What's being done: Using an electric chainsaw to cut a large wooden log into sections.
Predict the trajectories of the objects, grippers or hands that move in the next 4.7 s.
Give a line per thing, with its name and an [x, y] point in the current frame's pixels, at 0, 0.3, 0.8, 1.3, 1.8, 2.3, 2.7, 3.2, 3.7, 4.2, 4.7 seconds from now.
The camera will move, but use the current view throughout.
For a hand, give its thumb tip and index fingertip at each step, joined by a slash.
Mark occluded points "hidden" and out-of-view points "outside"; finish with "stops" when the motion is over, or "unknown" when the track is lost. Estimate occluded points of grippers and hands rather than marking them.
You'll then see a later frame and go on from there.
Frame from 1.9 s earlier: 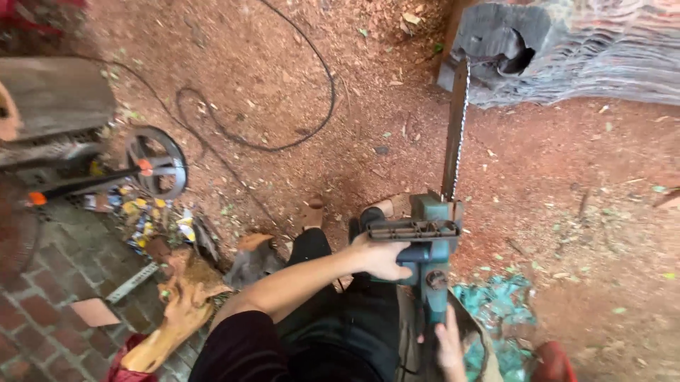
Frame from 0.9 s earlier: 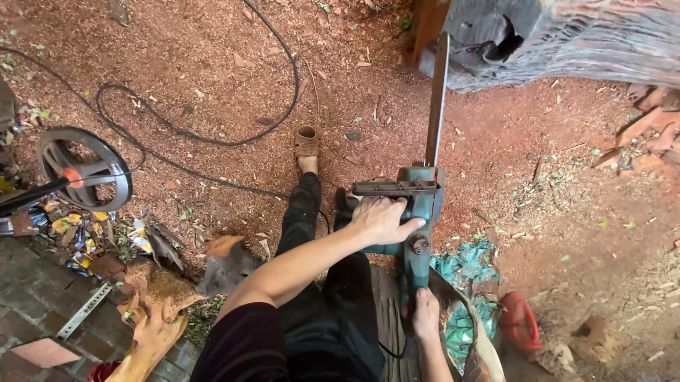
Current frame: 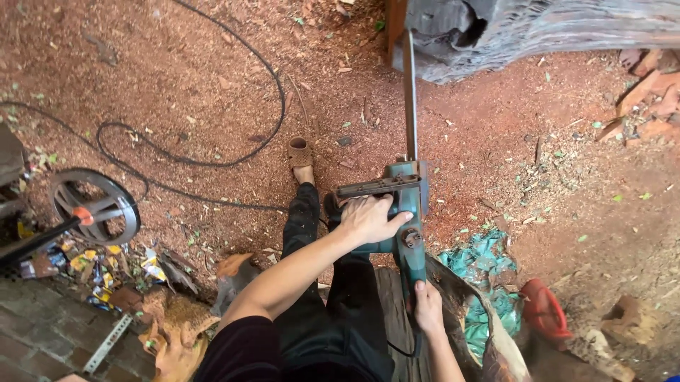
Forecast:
teal electric chainsaw: [406, 188] [406, 185] [404, 183] [401, 184] [399, 182] [398, 181] [400, 181] [400, 181] [402, 178] [400, 174] [400, 172]
left hand: [410, 213]/[387, 214] [411, 211]/[387, 209] [411, 210]/[385, 209] [409, 208]/[383, 205] [405, 207]/[378, 202] [404, 207]/[378, 204] [405, 207]/[379, 205] [407, 208]/[382, 206] [405, 205]/[383, 203] [407, 200]/[380, 199] [406, 198]/[382, 197]
right hand: [421, 281]/[413, 304] [416, 278]/[409, 291] [415, 276]/[408, 289] [410, 273]/[399, 282] [407, 272]/[396, 275] [408, 271]/[399, 264] [408, 272]/[397, 275] [411, 272]/[404, 287] [412, 270]/[404, 287] [411, 266]/[402, 282] [409, 264]/[400, 276]

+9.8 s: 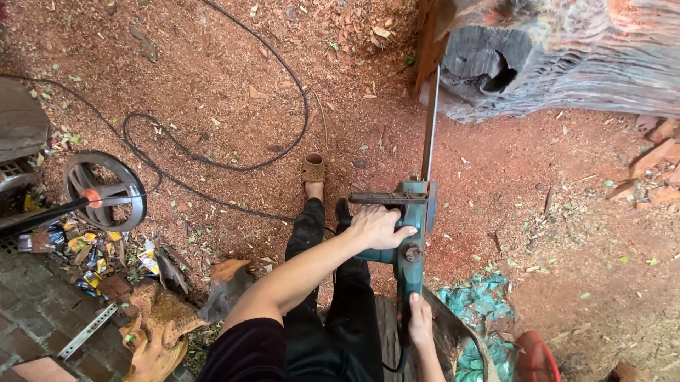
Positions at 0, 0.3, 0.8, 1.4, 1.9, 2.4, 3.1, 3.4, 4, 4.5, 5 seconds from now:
teal electric chainsaw: [414, 206] [416, 203] [415, 190] [413, 203] [411, 205] [410, 204] [408, 205] [410, 193] [411, 198] [411, 192] [410, 191]
right hand: [415, 294]/[399, 306] [418, 291]/[398, 303] [419, 281]/[400, 293] [415, 292]/[396, 305] [413, 293]/[395, 302] [412, 290]/[394, 302] [407, 285]/[391, 301] [408, 277]/[392, 289] [414, 277]/[396, 288] [412, 273]/[395, 285] [408, 271]/[393, 283]

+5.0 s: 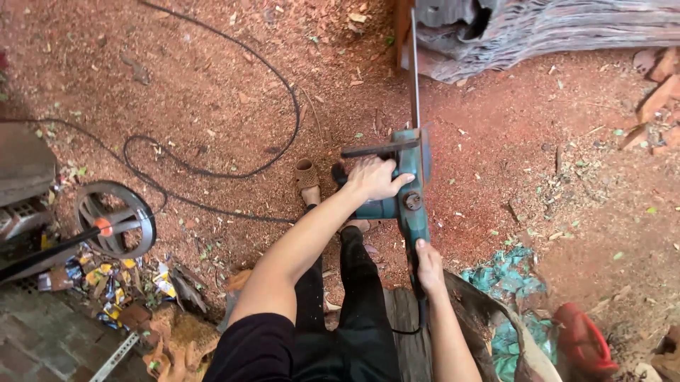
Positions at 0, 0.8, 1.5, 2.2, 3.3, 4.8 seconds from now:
left hand: [412, 177]/[391, 177] [410, 180]/[386, 180] [413, 164]/[391, 164] [409, 164]/[382, 168] [405, 175]/[384, 168] [407, 167]/[386, 169]

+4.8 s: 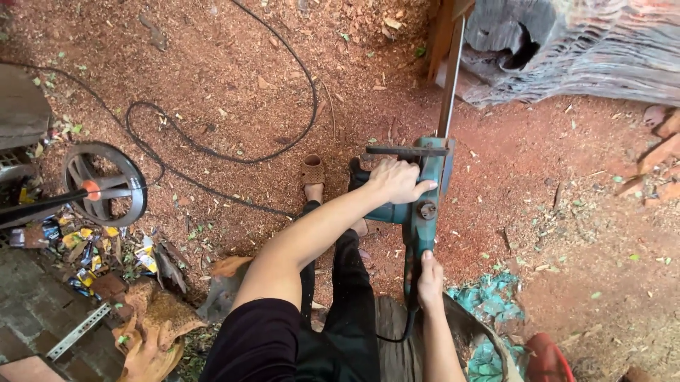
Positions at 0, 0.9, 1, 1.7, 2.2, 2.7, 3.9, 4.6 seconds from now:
teal electric chainsaw: [430, 163] [429, 171] [428, 173] [426, 175] [419, 191] [406, 205] [430, 167] [430, 163]
left hand: [433, 185]/[409, 182] [431, 191]/[406, 189] [431, 192]/[405, 189] [429, 196]/[404, 193] [423, 210]/[400, 208] [412, 225]/[385, 224] [431, 189]/[407, 186] [432, 184]/[407, 180]
right hand: [428, 252]/[409, 264] [424, 256]/[406, 267] [425, 256]/[407, 268] [423, 257]/[405, 269] [417, 271]/[399, 283] [410, 286]/[405, 295] [423, 245]/[437, 224] [424, 238]/[439, 216]

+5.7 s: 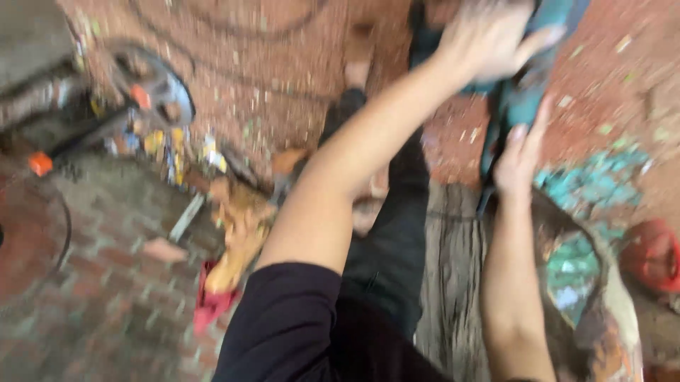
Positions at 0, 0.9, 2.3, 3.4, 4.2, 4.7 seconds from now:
teal electric chainsaw: [547, 21] [527, 8] [509, 29] [508, 29] [515, 17] [505, 23]
left hand: [557, 34]/[514, 33] [521, 56]/[493, 42] [504, 73]/[477, 60] [504, 74]/[479, 58] [507, 71]/[488, 51] [497, 74]/[481, 61]
right hand: [521, 130]/[549, 100] [504, 103]/[525, 74] [489, 93]/[507, 68] [489, 98]/[506, 72] [498, 89]/[507, 66] [493, 92]/[501, 71]

